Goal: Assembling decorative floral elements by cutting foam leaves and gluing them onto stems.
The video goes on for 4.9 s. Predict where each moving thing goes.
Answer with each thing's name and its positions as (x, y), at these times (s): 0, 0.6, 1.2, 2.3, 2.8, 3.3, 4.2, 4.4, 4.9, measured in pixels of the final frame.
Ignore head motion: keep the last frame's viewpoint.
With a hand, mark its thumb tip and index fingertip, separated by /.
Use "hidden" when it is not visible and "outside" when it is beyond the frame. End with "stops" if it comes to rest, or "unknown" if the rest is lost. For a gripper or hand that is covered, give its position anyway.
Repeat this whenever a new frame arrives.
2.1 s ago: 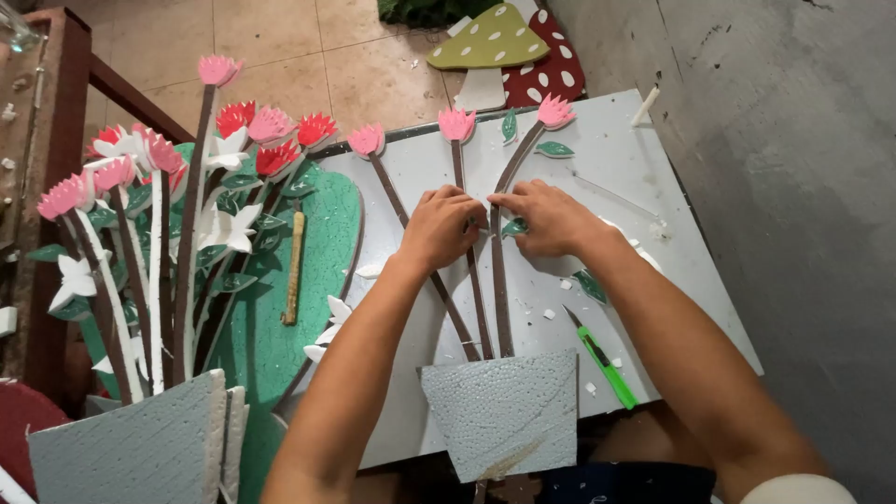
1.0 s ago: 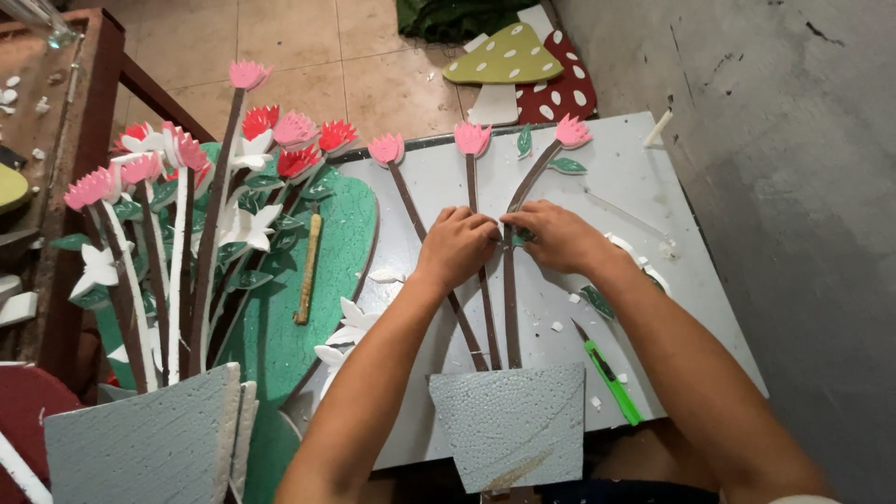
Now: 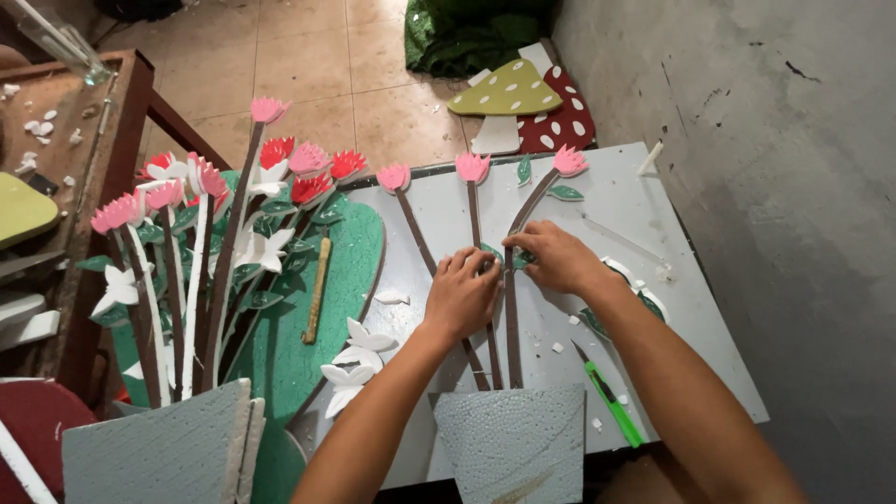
green foam leaf: hidden hidden (595, 326) (595, 326) (595, 326) (595, 326) (597, 313) (608, 320) (694, 345)
left hand: (499, 283)/(500, 267) (504, 286)/(505, 263) (515, 177)/(534, 168) (525, 188)/(538, 171) (470, 186)/(476, 153) (424, 352)/(427, 326) (443, 423)/(452, 400) (467, 408)/(474, 379) (622, 354)/(598, 358)
right hand: (530, 270)/(508, 243) (529, 274)/(513, 240) (562, 202)/(568, 183) (561, 198)/(559, 184) (600, 224)/(608, 196) (592, 401)/(600, 372) (589, 331)/(592, 307) (598, 332)/(596, 306) (683, 361)/(687, 336)

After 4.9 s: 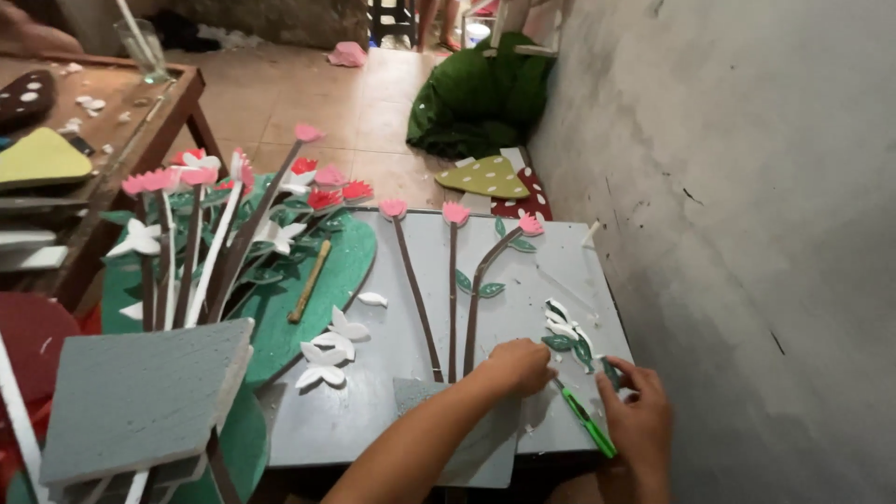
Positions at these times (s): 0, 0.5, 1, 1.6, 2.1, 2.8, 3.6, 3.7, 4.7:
green utility knife: (584, 417) (584, 417) (583, 418) (582, 419) (581, 416) (578, 420) (580, 419) (580, 419) (562, 389)
green foam leaf: (610, 372) (539, 373) (487, 333) (516, 323) (429, 246) (434, 238) (477, 234) (477, 233) (529, 347)
left hand: (556, 371)/(538, 377) (536, 374)/(539, 354) (488, 329)/(490, 306) (509, 320)/(527, 310) (429, 239)/(435, 228) (432, 234)/(442, 229) (478, 237)/(466, 240) (478, 236)/(464, 238) (529, 347)/(529, 344)
right hand: (601, 377)/(605, 360) (529, 382)/(541, 357) (535, 365)/(525, 358) (588, 433)/(589, 415) (584, 422)/(583, 413) (579, 428)/(577, 418) (580, 430)/(579, 419) (580, 429)/(579, 420) (558, 410)/(556, 391)

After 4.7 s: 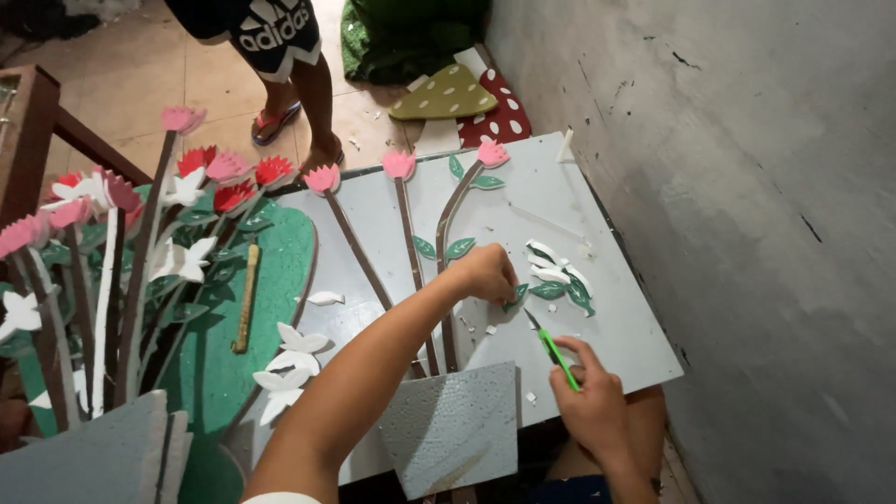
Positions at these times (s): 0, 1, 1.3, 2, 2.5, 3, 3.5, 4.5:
green utility knife: (554, 353) (534, 353) (534, 352) (533, 352) (528, 342) (553, 369) stops
green foam leaf: (517, 295) (512, 293) (513, 292) (513, 293) (512, 295) (512, 296) (481, 289) (414, 191)
left hand: (514, 300)/(514, 295) (514, 299)/(523, 287) (516, 300)/(523, 286) (516, 300)/(524, 285) (515, 302)/(522, 288) (513, 297)/(532, 282) (480, 301)/(478, 234) (338, 364)/(349, 361)
right hand: (557, 368)/(553, 345) (537, 368)/(529, 335) (538, 368)/(528, 335) (539, 368)/(526, 335) (535, 358)/(521, 328) (562, 369)/(560, 342) (499, 292)/(483, 275) (434, 187)/(419, 188)

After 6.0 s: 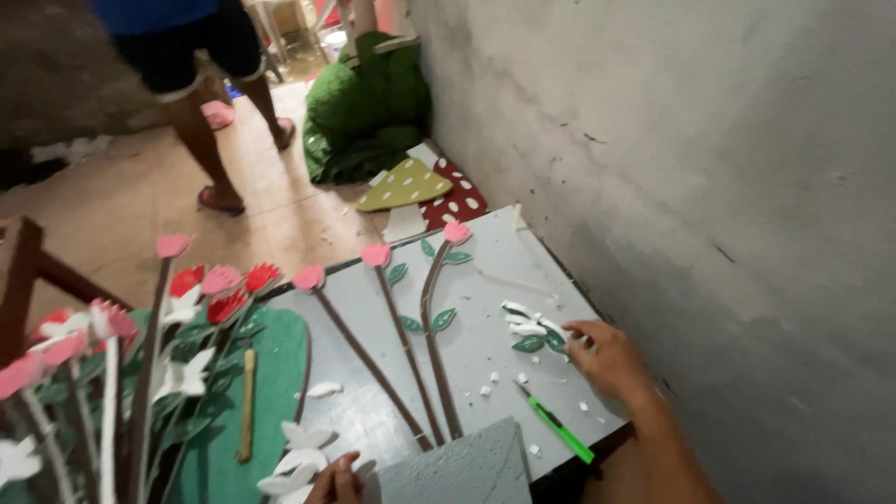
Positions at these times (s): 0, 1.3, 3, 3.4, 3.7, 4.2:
green utility knife: (557, 424) (557, 424) hidden (562, 409) (529, 401) (544, 391)
green foam leaf: (529, 343) (529, 343) (370, 285) (364, 280) (434, 325) (489, 360)
left hand: (341, 459)/(358, 455) (465, 369)/(464, 359) (366, 283)/(376, 278) (368, 283)/(375, 273) (441, 329)/(443, 320) (486, 364)/(492, 354)
right hand: (569, 346)/(562, 329) (557, 430)/(560, 405) unknown

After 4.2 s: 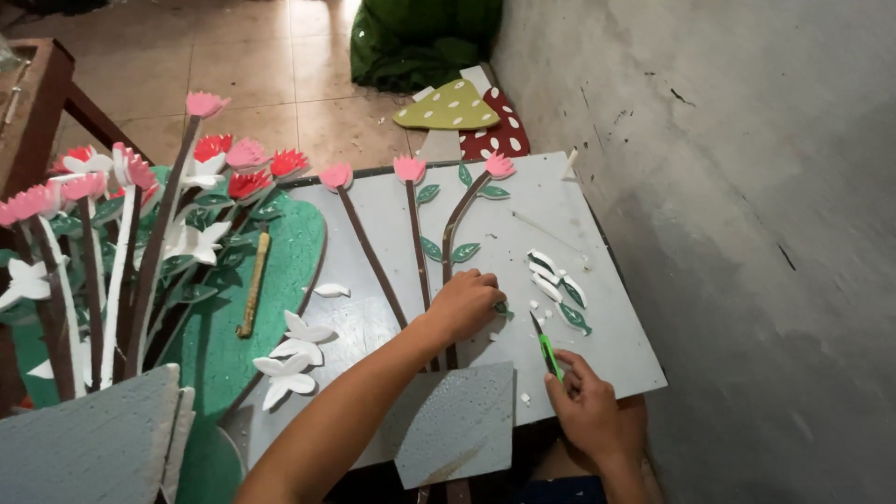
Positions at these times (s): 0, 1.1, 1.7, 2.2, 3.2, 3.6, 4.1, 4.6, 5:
green utility knife: (547, 350) (526, 354) (522, 344) (532, 359) (531, 352) (530, 353) (539, 366) stops
green foam leaf: (501, 307) (502, 308) hidden hidden (406, 198) (401, 197) stops
green foam leaf with white backing: (547, 288) (547, 288) (547, 288) (547, 288) (547, 288) (547, 288) (547, 288) (547, 288) (554, 315)
left hand: (494, 309)/(503, 302) (495, 306)/(510, 306) (491, 307)/(511, 308) (437, 245)/(453, 242) (396, 204)/(406, 200) (394, 194)/(405, 184) (333, 324)/(330, 312) (333, 402)/(338, 389) (323, 403)/(332, 391)
right hand: (550, 377)/(552, 355) (526, 375)/(526, 337) (526, 365)/(524, 327) (537, 381)/(533, 348) (538, 383)/(542, 347) (537, 384)/(541, 346) (535, 379)/(538, 346) (566, 321)/(568, 311) (549, 322)/(555, 312)

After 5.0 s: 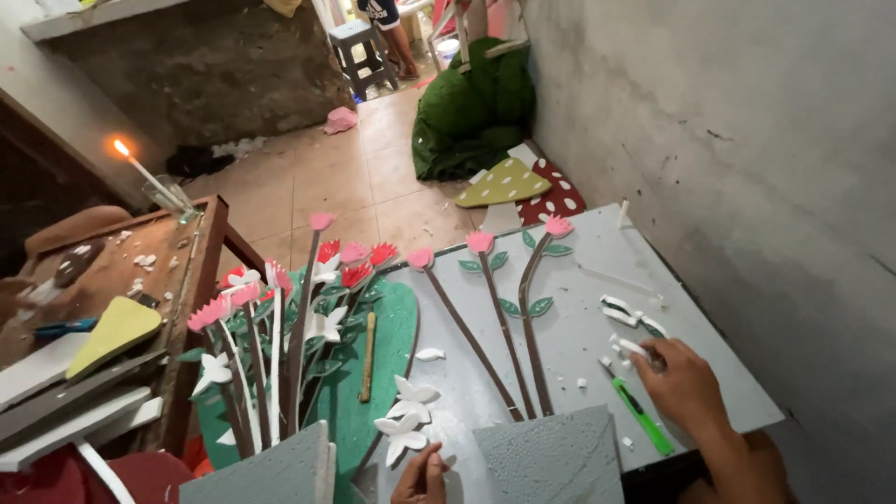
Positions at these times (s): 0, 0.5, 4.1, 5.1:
green utility knife: (638, 412) (638, 412) (638, 412) (644, 392)
green foam leaf with white backing: (637, 350) (599, 446) (581, 336) (568, 353)
left hand: (433, 455)/(439, 445) (587, 457)/(591, 428) (577, 351)/(581, 319) (547, 361)/(571, 339)
right hand: (633, 358)/(637, 348) (595, 450)/(581, 435) (698, 486)/(689, 483) (654, 413)/(666, 408)

